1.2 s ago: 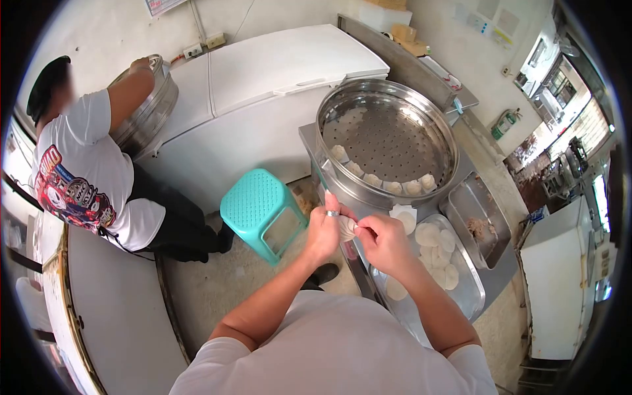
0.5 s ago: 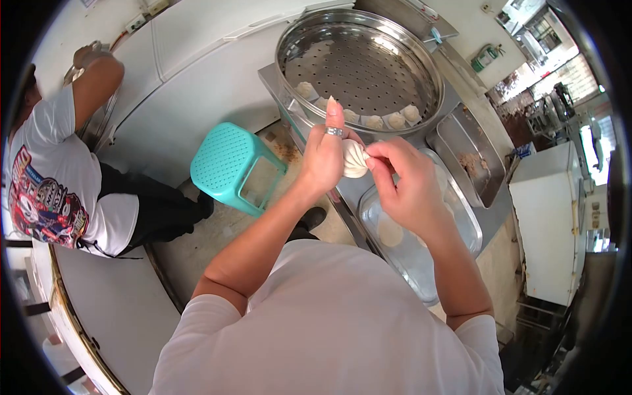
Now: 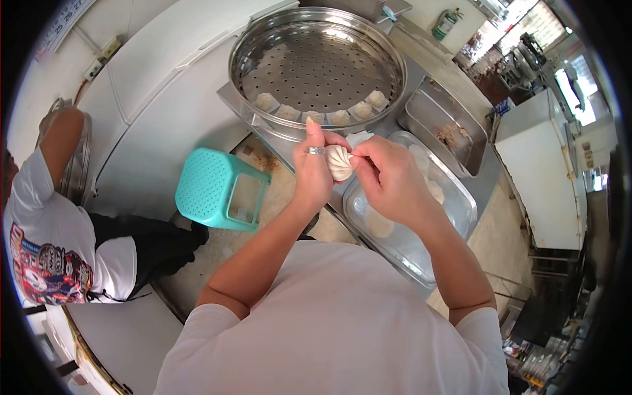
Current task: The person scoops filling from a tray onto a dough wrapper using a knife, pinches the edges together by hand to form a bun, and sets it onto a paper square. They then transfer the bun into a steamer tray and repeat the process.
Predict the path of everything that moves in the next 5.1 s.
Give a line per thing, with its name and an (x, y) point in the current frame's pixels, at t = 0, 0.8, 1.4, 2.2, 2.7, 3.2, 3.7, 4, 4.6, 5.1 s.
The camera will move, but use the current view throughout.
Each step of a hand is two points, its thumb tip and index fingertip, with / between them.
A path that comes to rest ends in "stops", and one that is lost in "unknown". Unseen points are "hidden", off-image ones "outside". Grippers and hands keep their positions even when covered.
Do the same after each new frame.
pleated white dough bun: (338, 162) (373, 173) (393, 175) (407, 174) (411, 180) (402, 184) (416, 196) (416, 217) (450, 226) (444, 192)
left hand: (305, 120)/(346, 153) (354, 123)/(376, 168) (380, 130)/(395, 173) (390, 131)/(407, 168) (402, 136)/(417, 179) (398, 140)/(415, 179) (403, 140)/(427, 179) (400, 157)/(429, 190) (419, 187)/(433, 215) (427, 186)/(425, 204)
right hand: (357, 161)/(362, 162) (390, 174)/(388, 171) (409, 178)/(406, 171) (420, 173)/(418, 167) (423, 175)/(425, 176) (419, 192)/(427, 181) (418, 214)/(433, 187) (420, 232)/(429, 207) (441, 237)/(448, 214) (451, 184)/(439, 176)

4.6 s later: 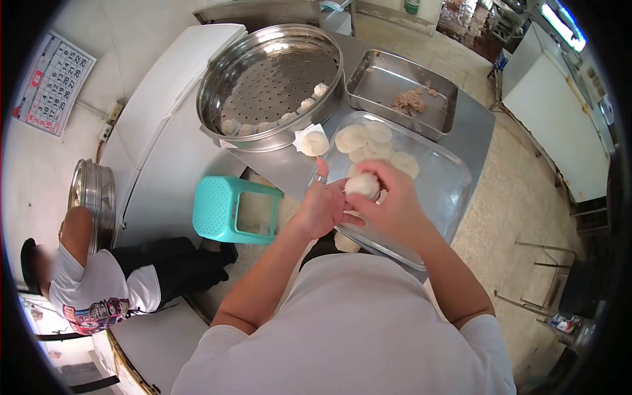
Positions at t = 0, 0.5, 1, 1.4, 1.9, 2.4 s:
pleated white dough bun: (362, 187) (355, 153) (387, 188) (389, 206) (392, 206) (348, 215)
left hand: (317, 156)/(368, 183) (334, 153)/(361, 174) (324, 180)/(319, 170) (331, 202)/(329, 189) (332, 198)/(332, 186) (331, 194)/(328, 185)
right hand: (353, 201)/(356, 174) (357, 142)/(349, 139) (386, 180)/(380, 183) (388, 199)/(384, 199) (389, 201)/(386, 200) (347, 222)/(347, 216)

